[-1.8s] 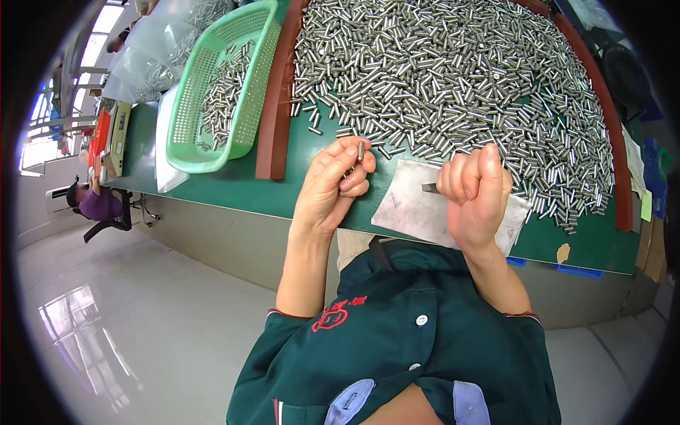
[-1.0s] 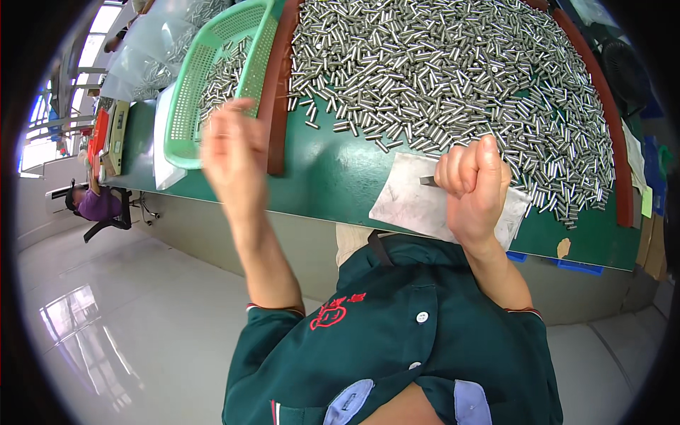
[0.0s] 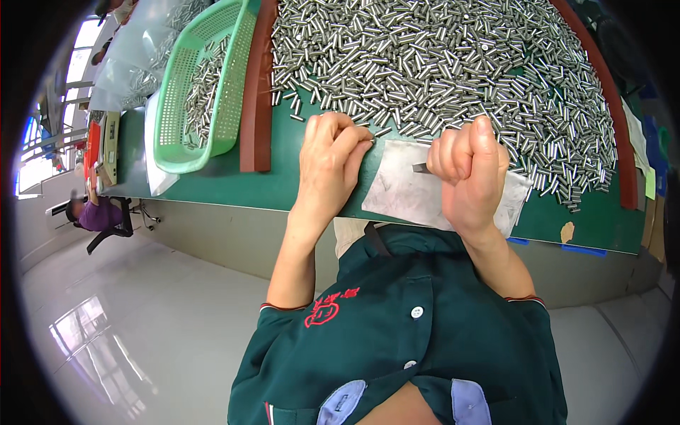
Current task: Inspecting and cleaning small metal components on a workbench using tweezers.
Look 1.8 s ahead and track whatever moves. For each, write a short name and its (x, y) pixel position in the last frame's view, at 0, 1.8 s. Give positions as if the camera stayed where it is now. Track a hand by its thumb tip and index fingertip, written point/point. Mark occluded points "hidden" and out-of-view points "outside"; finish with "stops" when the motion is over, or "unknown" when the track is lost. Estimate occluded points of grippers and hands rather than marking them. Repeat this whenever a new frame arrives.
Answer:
left hand: (361, 142)/(361, 136) (398, 172)/(397, 168)
right hand: (484, 121)/(465, 172) (450, 122)/(439, 171)

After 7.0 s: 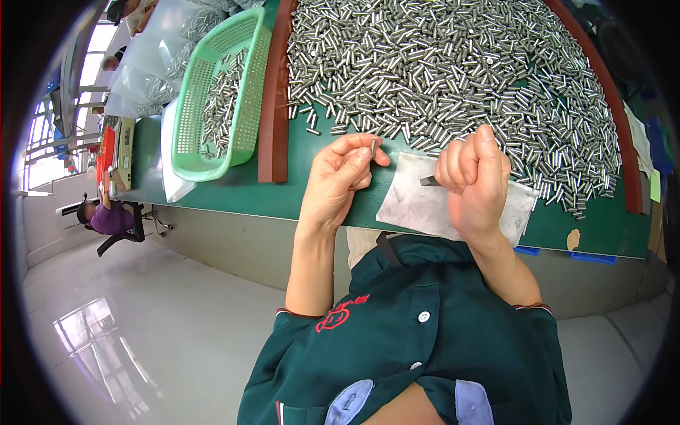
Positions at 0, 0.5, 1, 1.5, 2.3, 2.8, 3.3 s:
small bunch of metal pins: (373, 149) (409, 182) (413, 183) (412, 183) (387, 173) hidden hidden
left hand: (366, 151)/(375, 145) (408, 191)/(398, 187) (406, 189)/(398, 187) (406, 188)/(398, 187) (381, 173)/(389, 169) (309, 138)/(308, 129) (308, 144)/(303, 142)

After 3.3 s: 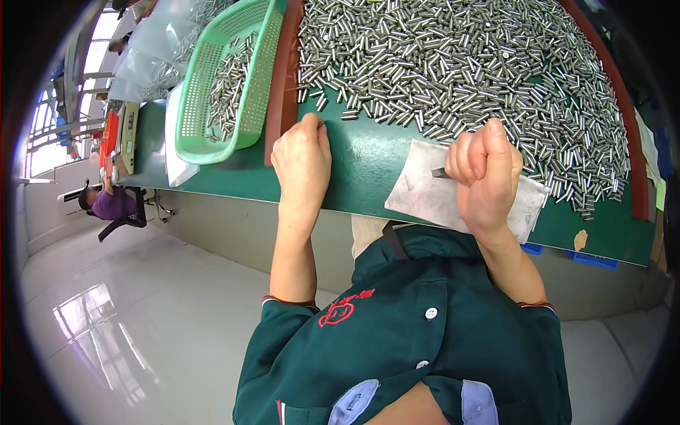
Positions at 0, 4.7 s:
left hand: (319, 130)/(314, 128) (344, 130)/(355, 125)

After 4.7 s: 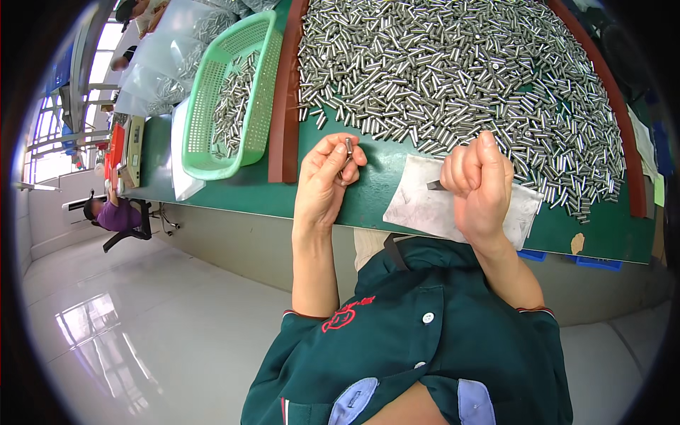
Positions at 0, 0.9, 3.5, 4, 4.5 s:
small bunch of metal pins: (348, 150) hidden (354, 159) (369, 147) (366, 151)
left hand: (343, 145)/(353, 141) (361, 138)/(354, 133) (378, 151)/(373, 150) (362, 141)/(373, 132) (360, 140)/(373, 135)

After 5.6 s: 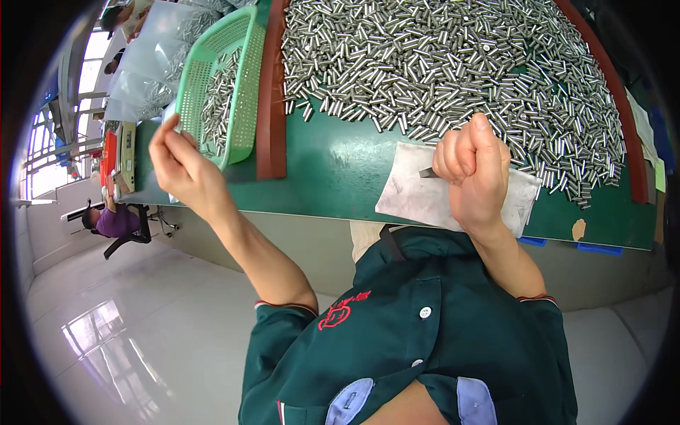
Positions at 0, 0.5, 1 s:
left hand: (174, 129)/(182, 116) (220, 115)/(224, 95) (283, 108)/(277, 106)

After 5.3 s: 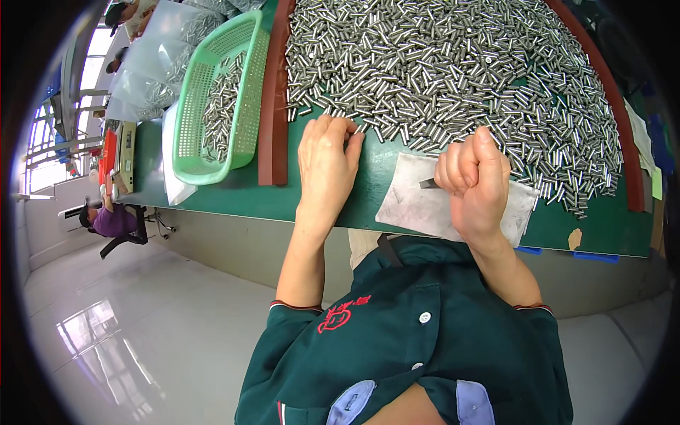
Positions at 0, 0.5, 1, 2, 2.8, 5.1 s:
small bunch of metal pins: hidden (363, 138) (366, 140) (417, 184) (419, 184) (412, 181)
left hand: (353, 139)/(348, 135) (360, 141)/(367, 133) (364, 148)/(370, 141) (408, 189)/(406, 186) (408, 188)/(406, 185) (403, 184)/(402, 177)

